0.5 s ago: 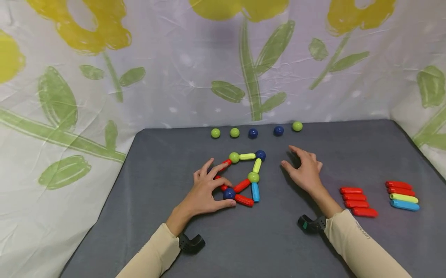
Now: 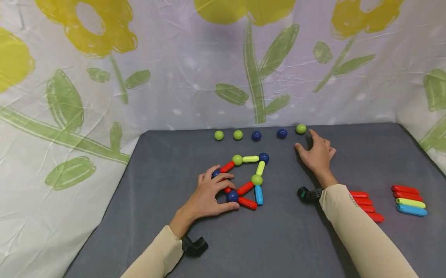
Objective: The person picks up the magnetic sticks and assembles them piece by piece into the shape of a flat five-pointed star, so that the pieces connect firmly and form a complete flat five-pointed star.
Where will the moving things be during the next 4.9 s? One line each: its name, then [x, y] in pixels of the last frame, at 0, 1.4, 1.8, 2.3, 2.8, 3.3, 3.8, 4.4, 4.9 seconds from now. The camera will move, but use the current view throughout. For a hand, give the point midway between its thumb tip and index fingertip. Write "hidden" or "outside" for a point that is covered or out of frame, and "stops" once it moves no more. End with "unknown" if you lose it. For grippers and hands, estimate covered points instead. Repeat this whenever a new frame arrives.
green magnetic ball: [301, 129] [296, 134] [292, 142] [291, 153] [285, 165] [278, 179] [271, 196] [263, 205] [263, 208]
left hand: [232, 198] [232, 197] [232, 197] [232, 196] [233, 196] [238, 195] [242, 200] [242, 199] [243, 203]
right hand: [296, 136] [290, 134] [287, 143] [284, 152] [279, 166] [271, 179] [264, 196] [257, 206] [256, 193]

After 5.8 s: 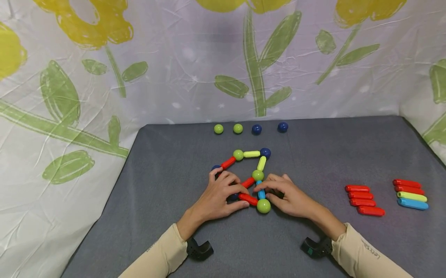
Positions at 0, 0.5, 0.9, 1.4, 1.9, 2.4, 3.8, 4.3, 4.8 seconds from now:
green magnetic ball: [263, 206] [259, 202] [257, 203] [257, 204] [257, 204] [257, 204] [257, 204] [253, 199] [254, 198]
red magnetic stick: [371, 211] [371, 211] [371, 211] [371, 211] [371, 211] [371, 211] [316, 172] [315, 171] [301, 177]
red magnetic stick: [363, 202] [363, 202] [363, 202] [363, 202] [363, 202] [363, 202] [311, 166] stops
red magnetic stick: [361, 195] [361, 195] [361, 195] [361, 195] hidden hidden [310, 161] stops
red magnetic stick: [358, 188] [358, 188] [358, 188] [358, 188] hidden hidden [307, 155] stops
left hand: [243, 199] [241, 193] [240, 193] [241, 194] [240, 194] [241, 194] [241, 194] [237, 190] [238, 189]
right hand: [254, 193] [254, 193] [258, 191] [284, 176] [292, 171] [320, 176] [300, 163] [305, 169] [292, 177]

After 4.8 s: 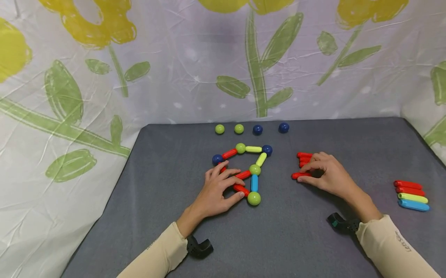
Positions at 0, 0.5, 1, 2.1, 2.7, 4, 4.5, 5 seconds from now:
green magnetic ball: [254, 198] [251, 201] [245, 199] [238, 203] [231, 200] [224, 191] stops
red magnetic stick: [302, 176] [278, 183] [273, 184] [269, 183] [263, 184] [257, 184] stops
red magnetic stick: [305, 164] [305, 164] [305, 164] [305, 164] hidden [299, 168] [286, 178] [279, 179]
left hand: [239, 189] [238, 189] [230, 173] [228, 175] [227, 171] [233, 177] stops
right hand: [292, 177] [271, 183] [266, 184] [263, 185] [277, 170] [288, 167] [275, 177] [272, 183]

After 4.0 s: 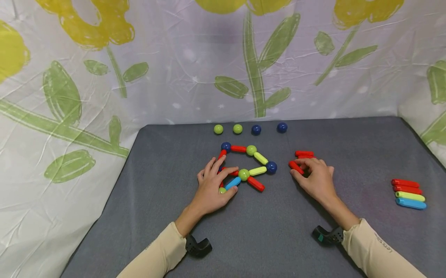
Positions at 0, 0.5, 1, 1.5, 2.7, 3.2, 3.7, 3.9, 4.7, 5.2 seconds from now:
magnetic stick and ball assembly: [243, 170] [243, 170] [243, 169] [243, 169] [245, 171] [241, 169] [232, 166] stops
green magnetic ball: [222, 191] [222, 191] [222, 191] [222, 191] [224, 193] [222, 190] [207, 185] stops
dark blue magnetic ball: [282, 127] [282, 127] [282, 127] [282, 127] [282, 127] [282, 127] [282, 127] [282, 127] [282, 127] [273, 131]
red magnetic stick: [256, 184] [256, 184] [256, 184] [256, 184] [258, 184] [255, 182] [241, 181] stops
red magnetic stick: [297, 168] [284, 178] [277, 179] [273, 180] [270, 179] [267, 176] [255, 178] stops
left hand: [232, 177] [232, 177] [232, 177] [232, 177] [233, 179] [230, 177] [220, 175] stops
right hand: [286, 166] [274, 177] [270, 183] [268, 186] [266, 185] [268, 172] [265, 149] [266, 139] [276, 125] [266, 130]

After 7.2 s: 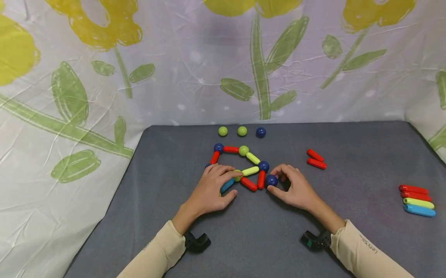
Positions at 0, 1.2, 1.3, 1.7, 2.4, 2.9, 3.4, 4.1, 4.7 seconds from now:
magnetic stick and ball assembly: [236, 170] [231, 180] [231, 180] [233, 180] [240, 175] [238, 174] stops
green magnetic ball: hidden [216, 216] [216, 216] [216, 216] [209, 191] [204, 174] [204, 172] [203, 167] [205, 166]
dark blue magnetic ball: [271, 181] [260, 196] [260, 196] [262, 197] [249, 204] [238, 205] [233, 206] [231, 202] [230, 201]
red magnetic stick: [249, 184] [246, 191] [246, 191] [247, 192] [242, 189] [235, 186] [233, 185] [230, 182] [230, 181]
red magnetic stick: [261, 180] [256, 181] [256, 181] [259, 184] [258, 191] [251, 194] [246, 195] [243, 193] [242, 192]
red magnetic stick: [316, 164] [316, 164] [316, 164] [316, 164] [316, 164] [316, 164] [316, 164] [310, 165] [284, 178]
left hand: [234, 181] [238, 189] [238, 190] [239, 189] [226, 172] [235, 174] [233, 177] [227, 173] [228, 173]
right hand: [264, 182] [254, 196] [254, 196] [252, 186] [257, 179] [257, 186] [265, 175] [295, 161] [272, 177]

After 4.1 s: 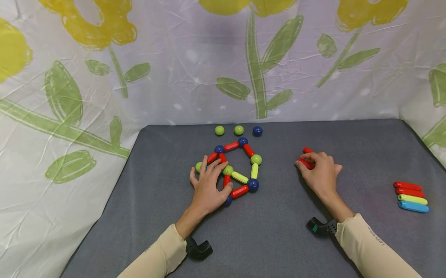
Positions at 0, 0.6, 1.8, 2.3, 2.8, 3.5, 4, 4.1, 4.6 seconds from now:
dark blue magnetic ball: [228, 201] [227, 200] [228, 201] [228, 201] [228, 201] [228, 201] [227, 201] [226, 201] [210, 199]
red magnetic stick: [240, 192] [239, 191] [240, 193] [240, 193] [240, 193] [240, 193] [240, 195] [239, 195] [224, 196]
red magnetic stick: [306, 164] [280, 177] [270, 187] [270, 187] [270, 187] [270, 187] [270, 190] [270, 191] [256, 199]
red magnetic stick: [309, 151] [309, 151] [309, 151] [306, 156] [291, 162] [277, 172] [273, 174] [273, 175] [264, 184]
right hand: [291, 160] [269, 176] [280, 160] [298, 156] [283, 164] [268, 173] [266, 176] [265, 175] [267, 171]

